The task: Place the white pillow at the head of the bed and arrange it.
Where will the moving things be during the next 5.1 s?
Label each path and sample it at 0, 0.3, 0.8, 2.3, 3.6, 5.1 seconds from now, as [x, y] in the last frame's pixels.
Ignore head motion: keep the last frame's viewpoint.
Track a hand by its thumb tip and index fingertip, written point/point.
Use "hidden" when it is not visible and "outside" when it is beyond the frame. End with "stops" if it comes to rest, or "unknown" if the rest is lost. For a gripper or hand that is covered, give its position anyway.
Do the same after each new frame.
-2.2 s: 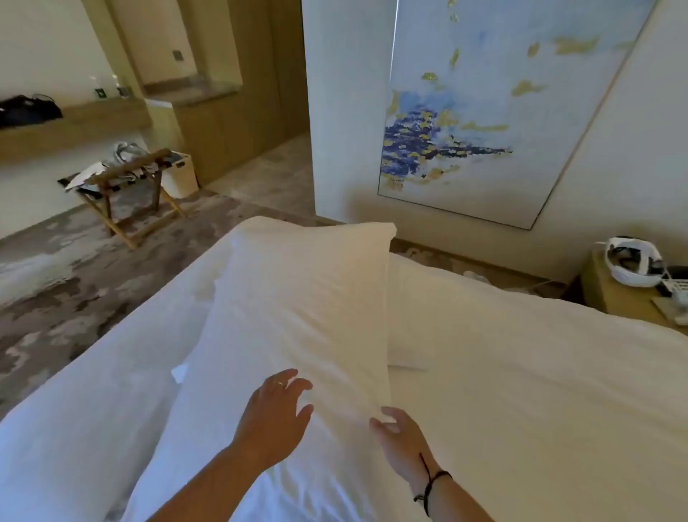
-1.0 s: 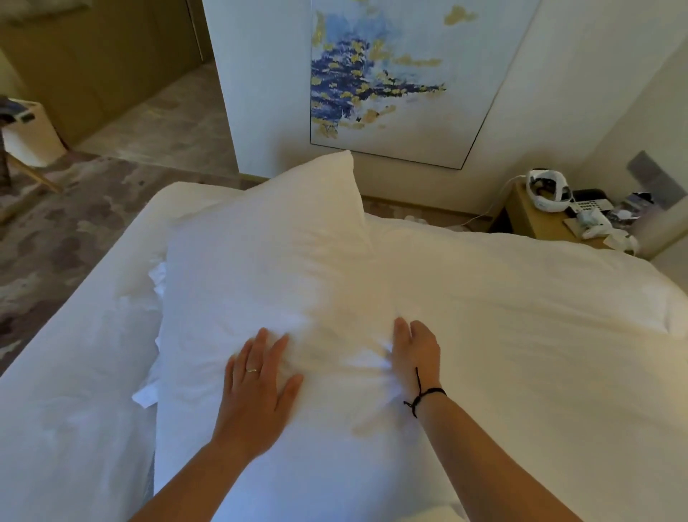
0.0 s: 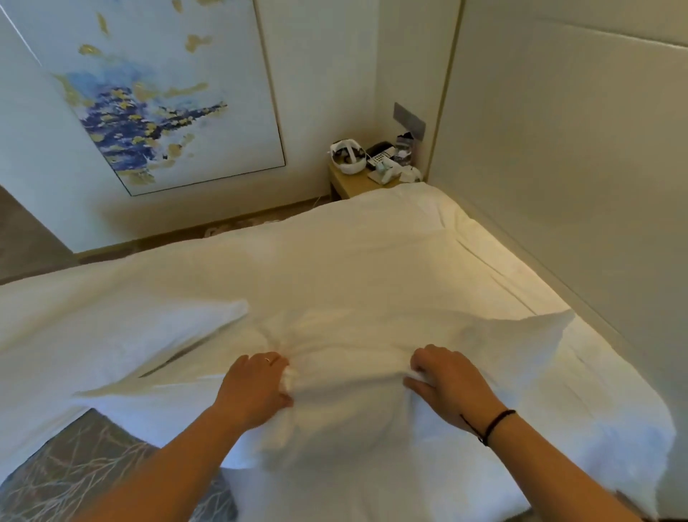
large white pillow: [344, 387] [340, 393] [361, 395] [490, 270] [512, 256] [512, 256]
left hand: [294, 399]/[288, 361] [271, 382]/[272, 382] [304, 400]/[286, 355] [577, 247]/[540, 230] [441, 311]/[444, 320] outside
right hand: [404, 382]/[418, 375] [407, 395]/[404, 354] [392, 377]/[405, 357] [610, 241]/[623, 241] [505, 301]/[498, 294] [167, 471]/[166, 466]

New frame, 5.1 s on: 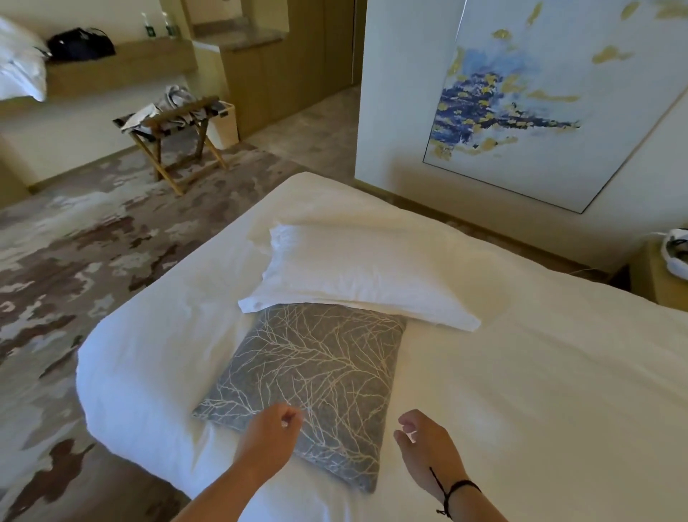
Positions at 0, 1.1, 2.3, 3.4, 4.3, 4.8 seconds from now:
smaller white pillow: [355, 274] [360, 272] [401, 319] [503, 488] [507, 506] [497, 492]
left hand: [299, 415]/[302, 428] [360, 298]/[365, 262] [463, 264]/[456, 264] outside outside outside
right hand: [397, 428]/[396, 422] [435, 310]/[449, 284] [523, 286]/[543, 279] outside outside outside

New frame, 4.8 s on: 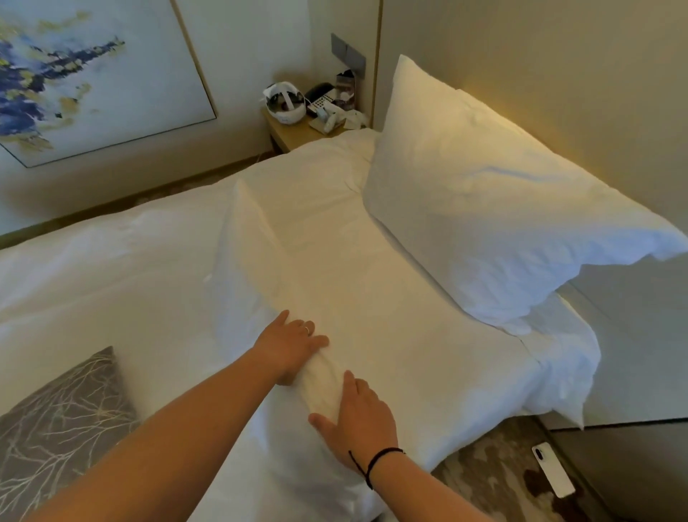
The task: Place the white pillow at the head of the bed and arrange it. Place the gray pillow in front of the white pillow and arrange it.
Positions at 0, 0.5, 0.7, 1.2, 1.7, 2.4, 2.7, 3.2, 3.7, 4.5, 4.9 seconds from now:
smaller white pillow: [285, 371] [277, 339] [289, 328] [385, 232] [419, 227] [420, 194] stops
gray branch-patterned pillow: [54, 441] [54, 441] [54, 441] [54, 441] [54, 441] [54, 441] [54, 441] [3, 517] [78, 481] [350, 245] [358, 243]
left hand: [290, 367]/[325, 334] [285, 300]/[305, 286] [290, 283]/[293, 290] [366, 189]/[368, 189] [428, 229]/[421, 195] [247, 415]/[222, 402] [163, 514]/[125, 498] outside/[130, 510] [191, 460]/[149, 425] [381, 275]/[347, 264] [386, 240]/[352, 257]
right hand: [311, 411]/[349, 367] [309, 383]/[337, 379] [323, 370]/[336, 368] [416, 252]/[425, 262] [452, 236]/[461, 241] [290, 369]/[281, 340] [195, 472]/[199, 440] [135, 469]/[162, 475] [142, 407]/[157, 420] [404, 234]/[419, 247] [410, 254]/[420, 244]

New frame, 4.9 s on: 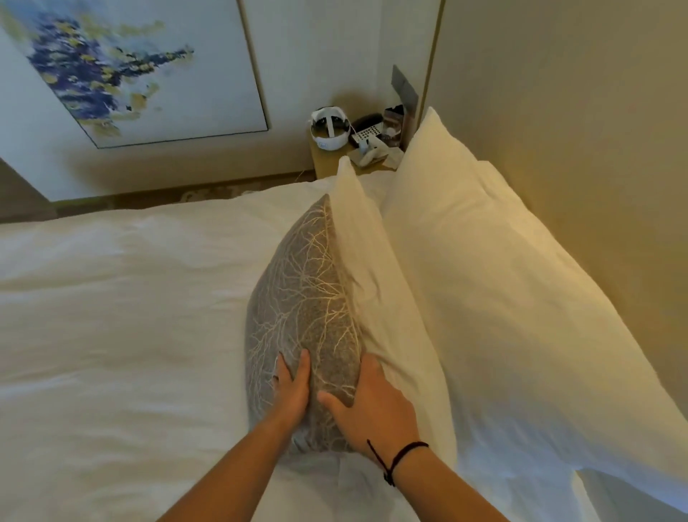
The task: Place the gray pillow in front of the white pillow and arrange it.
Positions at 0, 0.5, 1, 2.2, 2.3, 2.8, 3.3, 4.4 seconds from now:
large white pillow: [516, 312] [516, 312] [490, 291] [523, 290] [535, 295] [545, 308] [529, 308] [491, 270]
gray branch-patterned pillow: [301, 328] [305, 326] [305, 293] stops
left hand: [309, 349]/[282, 346] [384, 343]/[362, 298] [448, 362]/[458, 333] [555, 300]/[555, 281] [570, 283]/[577, 268] [632, 290]/[624, 291] [634, 303]/[628, 303] [495, 190]/[493, 185]
right hand: [317, 390]/[350, 369] [351, 414]/[365, 374] [654, 417]/[646, 404] outside/[686, 363] outside outside outside [582, 266]/[557, 254]

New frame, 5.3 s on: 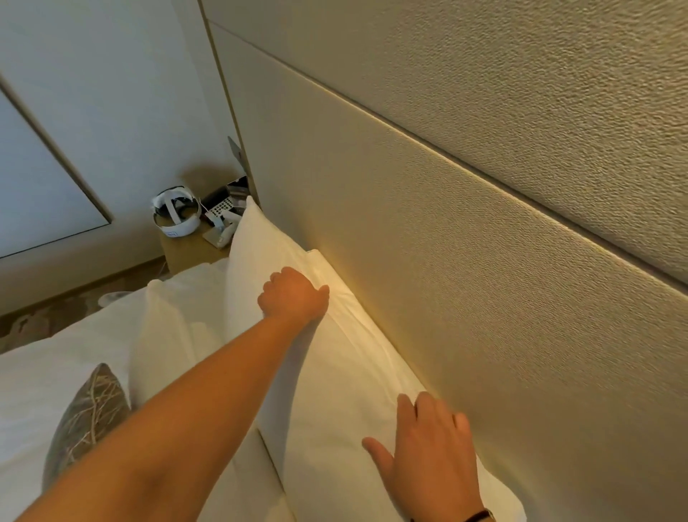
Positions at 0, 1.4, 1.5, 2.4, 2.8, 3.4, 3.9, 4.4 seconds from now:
large white pillow: [339, 382] [374, 394] stops
smaller white pillow: [188, 350] [188, 350] [222, 496] [239, 507] outside outside outside [232, 489]
left hand: [326, 285]/[292, 284] [213, 408]/[193, 389] [213, 414]/[180, 400] [213, 397]/[216, 411] [259, 493]/[275, 478] [296, 491]/[284, 488] [261, 447]/[261, 440] [218, 368]/[219, 360]
right hand: [360, 434]/[397, 412] outside outside outside outside outside outside [198, 432]/[205, 413]

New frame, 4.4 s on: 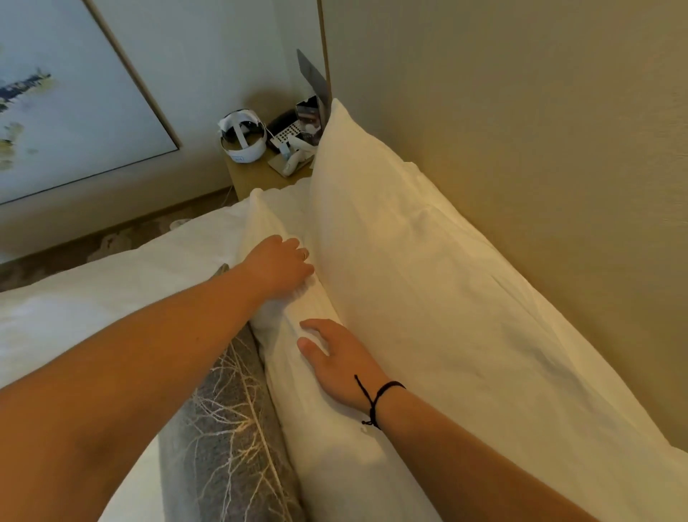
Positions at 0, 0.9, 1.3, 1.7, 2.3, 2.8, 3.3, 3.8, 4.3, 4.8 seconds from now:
smaller white pillow: [323, 398] [302, 336] [303, 357] [303, 357] [352, 464] [274, 330] stops
gray branch-patterned pillow: [226, 425] [226, 425] [226, 425] [226, 425] [226, 425] [226, 425] [242, 465] [272, 411] [290, 393] [217, 463]
left hand: [306, 281]/[305, 274] [308, 230]/[307, 226] [310, 270]/[291, 241] [335, 357]/[335, 329] [363, 426]/[343, 380] [248, 445]/[231, 413] [182, 518]/[170, 510] [197, 475]/[189, 469] [232, 452]/[228, 445] [273, 437]/[220, 390]
right hand: [299, 336]/[300, 320] [303, 354]/[328, 332] [307, 406]/[335, 350] [353, 475]/[376, 418] outside outside outside/[159, 499] [191, 476]/[187, 427] [224, 439]/[228, 394] [262, 425]/[255, 393]

